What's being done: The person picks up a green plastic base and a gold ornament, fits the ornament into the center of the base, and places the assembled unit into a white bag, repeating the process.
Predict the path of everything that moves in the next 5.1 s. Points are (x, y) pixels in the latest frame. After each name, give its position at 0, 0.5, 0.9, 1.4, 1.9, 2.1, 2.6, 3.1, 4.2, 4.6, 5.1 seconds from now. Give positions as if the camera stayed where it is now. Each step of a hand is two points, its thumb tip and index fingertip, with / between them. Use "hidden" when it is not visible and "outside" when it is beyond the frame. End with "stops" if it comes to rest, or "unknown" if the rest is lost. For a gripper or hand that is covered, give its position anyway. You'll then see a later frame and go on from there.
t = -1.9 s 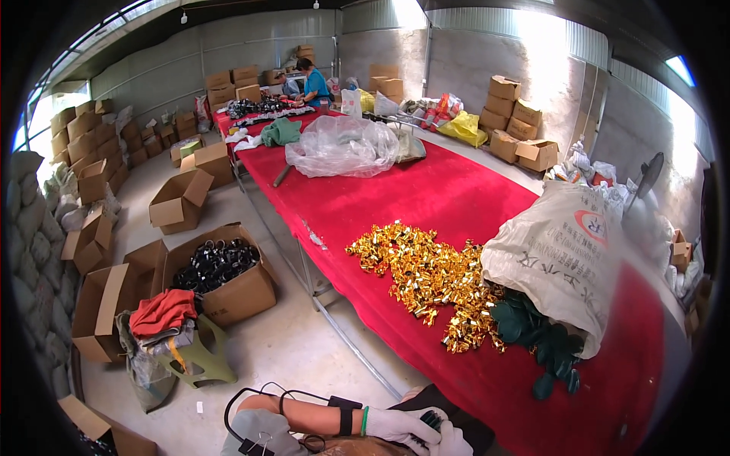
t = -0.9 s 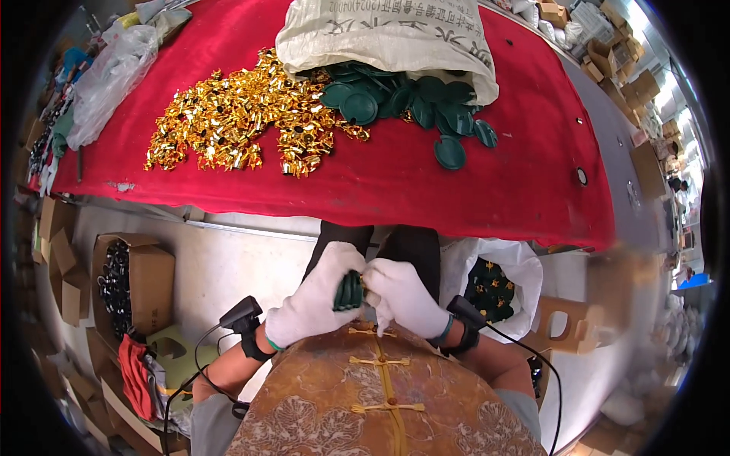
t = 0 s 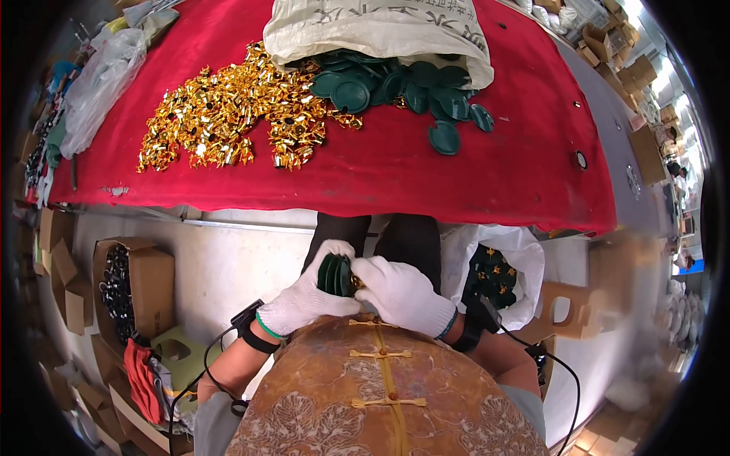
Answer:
stack of green plastic bases: (335, 276) (343, 277) (359, 296) (359, 294) (351, 290) (353, 288) (362, 296) (357, 295) (356, 293) (347, 278) (349, 281)
gold ornament: (357, 282) (364, 278) (373, 286) (375, 285) (369, 279) (368, 285) (370, 285) (372, 286) hidden hidden (368, 277)
left hand: (359, 309)/(354, 257) (362, 303)/(361, 260) (365, 299)/(370, 271) (363, 297)/(370, 266) (365, 307)/(369, 264) (363, 301)/(370, 266) (363, 296)/(375, 273) (365, 297)/(368, 268) (363, 302)/(374, 270) (364, 313)/(368, 264) (366, 302)/(365, 264)
right hand: (356, 294)/(360, 274) (361, 288)/(362, 273) (367, 276)/(365, 288) (373, 269)/(365, 286) (361, 301)/(367, 286) (365, 298)/(370, 280) (369, 289)/(369, 289) (367, 284)/(364, 288) (365, 290)/(368, 285) (362, 299)/(366, 280) (366, 281)/(366, 279)

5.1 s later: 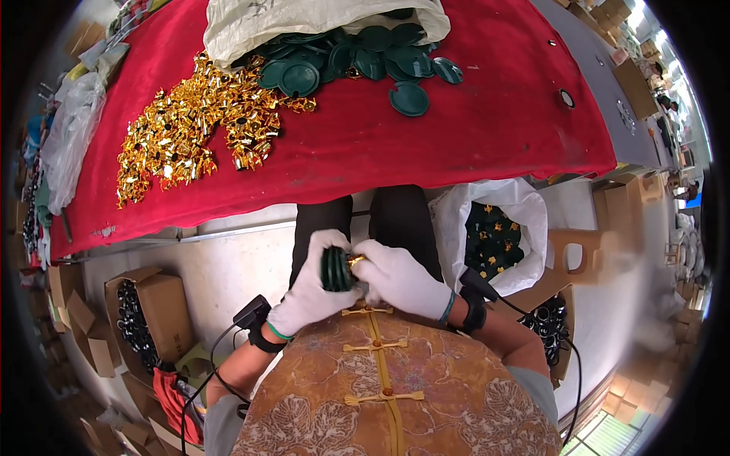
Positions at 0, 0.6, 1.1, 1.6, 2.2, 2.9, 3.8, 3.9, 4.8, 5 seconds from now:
stack of green plastic bases: (335, 269) (340, 269) (379, 264) (335, 254) (317, 241) (338, 256) (336, 264) (338, 263) (340, 257) (336, 262)
gold ornament: hidden hidden hidden hidden (346, 227) (363, 245) hidden hidden hidden hidden
left hand: (358, 288)/(347, 249) (358, 284)/(348, 248) (395, 284)/(385, 243) (355, 269)/(348, 237) (358, 272)/(325, 211) (372, 282)/(347, 232) (357, 297)/(355, 252) (357, 293)/(357, 251) (360, 288)/(364, 250) (352, 288)/(360, 249)
right hand: (354, 266)/(355, 263) (356, 272)/(352, 266) (405, 254)/(400, 249) (348, 145)/(360, 115) (353, 230)/(340, 215) (366, 255)/(362, 238) (343, 276)/(349, 256) (344, 271)/(351, 259) (350, 271)/(361, 253) (347, 275)/(355, 262)

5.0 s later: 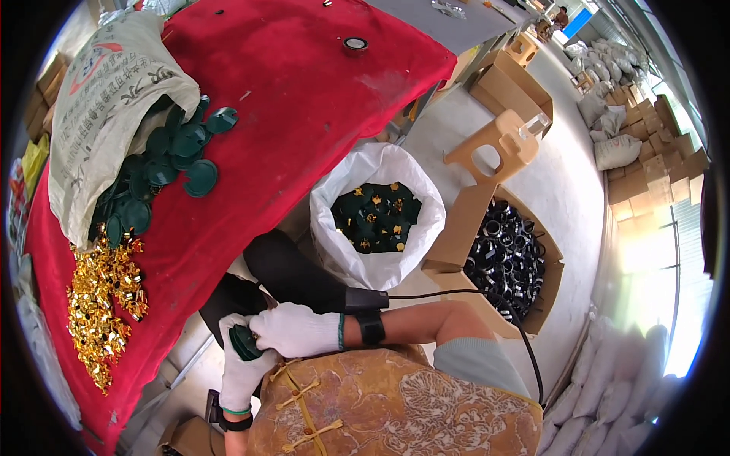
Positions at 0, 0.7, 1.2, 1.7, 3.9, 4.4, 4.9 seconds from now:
stack of green plastic bases: (243, 342) (255, 338) (246, 329) (248, 325) (260, 340) (255, 351) (252, 355)
gold ornament: hidden (263, 327) (260, 328) hidden hidden (264, 342) (267, 352)
left hand: (272, 352)/(252, 321) (269, 335)/(254, 312) (279, 343)/(260, 312) (280, 347)/(259, 313) (274, 339)/(255, 315) (289, 359)/(260, 332) (287, 366)/(258, 335)
right hand: (262, 345)/(261, 331) (262, 322)/(270, 327) (266, 332)/(268, 321) (268, 336)/(264, 318) (259, 326)/(273, 338) (271, 349)/(270, 339) (270, 356)/(268, 338)

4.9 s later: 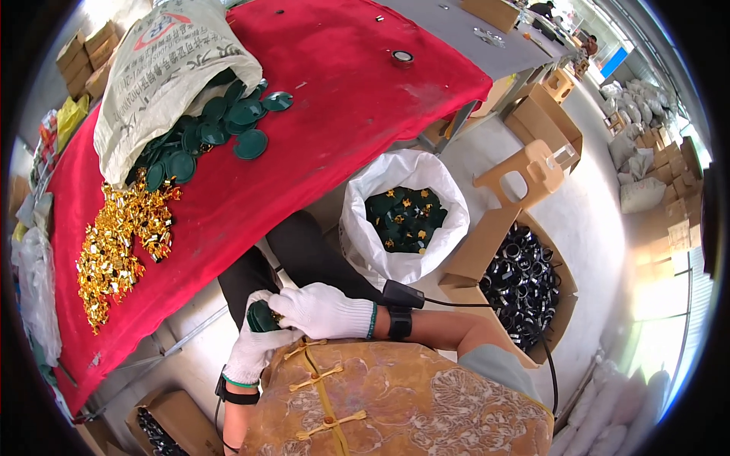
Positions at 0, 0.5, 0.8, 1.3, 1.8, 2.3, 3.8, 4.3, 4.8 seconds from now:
stack of green plastic bases: (262, 317) (262, 301) (262, 286) (257, 289) (254, 292) (270, 303) (243, 280) (246, 306) (222, 321)
gold ornament: (277, 318) (278, 302) (279, 292) (272, 285) (267, 282) (283, 295) (324, 241) hidden hidden
left hand: (295, 335)/(273, 299) (282, 305)/(264, 279) (288, 299)/(268, 269) (288, 304)/(261, 270) (281, 299)/(251, 271) (281, 302)/(262, 275) (265, 284)/(256, 260) (220, 294)/(244, 280) (199, 315)/(214, 298)
right hand: (280, 323)/(282, 305) (267, 289)/(272, 291) (284, 302)/(276, 287) (277, 293)/(260, 273) (271, 293)/(265, 283) (273, 282)/(286, 297) (329, 249)/(327, 243) (221, 233)/(204, 208) (202, 212)/(188, 203)

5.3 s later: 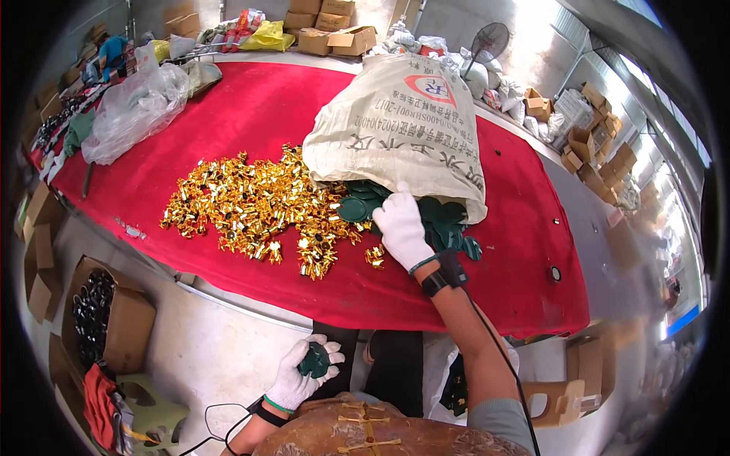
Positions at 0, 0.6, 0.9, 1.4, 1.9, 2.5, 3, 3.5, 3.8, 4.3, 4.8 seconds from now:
stack of green plastic bases: (314, 360) (313, 362) (317, 337) (327, 349) (329, 356) (332, 358) (330, 353) (323, 350) (314, 358) (316, 349) (326, 347)
gold ornament: (375, 261) (375, 261) (375, 261) (375, 261) (375, 261) (375, 261) (375, 261) (375, 261) (375, 261) (382, 283) (383, 298)
handful of green plastic bases: hidden (356, 221) (353, 265) (343, 352) (340, 354) (339, 358) (331, 353) (324, 349) (314, 358) (316, 349) (326, 347)
left hand: (302, 341)/(322, 340) (303, 342)/(323, 340) (297, 314)/(323, 317) (313, 325)/(340, 314) (323, 332)/(344, 322) (325, 337)/(346, 332) (305, 324)/(340, 323) (324, 353)/(336, 329) (321, 356)/(320, 340) (320, 345)/(323, 329) (330, 339)/(333, 324)
right hand: (385, 218)/(382, 216) (358, 205)/(355, 204) (361, 256)/(355, 249) (346, 343)/(339, 332) (350, 346)/(349, 337) (348, 348)/(343, 323) (346, 348)/(338, 337) (336, 379)/(330, 367) (367, 302)/(370, 283) (382, 284)/(384, 275) (386, 295)/(382, 287)

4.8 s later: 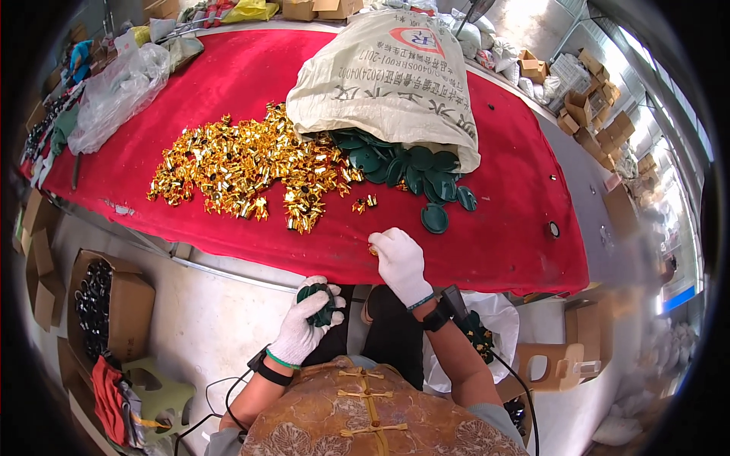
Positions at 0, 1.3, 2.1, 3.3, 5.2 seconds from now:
stack of green plastic bases: (316, 304) (325, 307) (322, 304) (317, 314) (344, 329)
gold ornament: (373, 250) (351, 302) (345, 312) (337, 318) hidden
handful of green plastic bases: (316, 304) (327, 308) (323, 304) (317, 314) (344, 329)
left hand: (320, 295)/(322, 280) (329, 288)/(332, 283) (338, 300)/(331, 292) (347, 323)/(338, 300) (360, 329)/(353, 310)
right hand: (376, 247)/(371, 238) (359, 299)/(346, 295) (351, 307)/(343, 301) (341, 324)/(340, 313) (354, 329)/(348, 332)

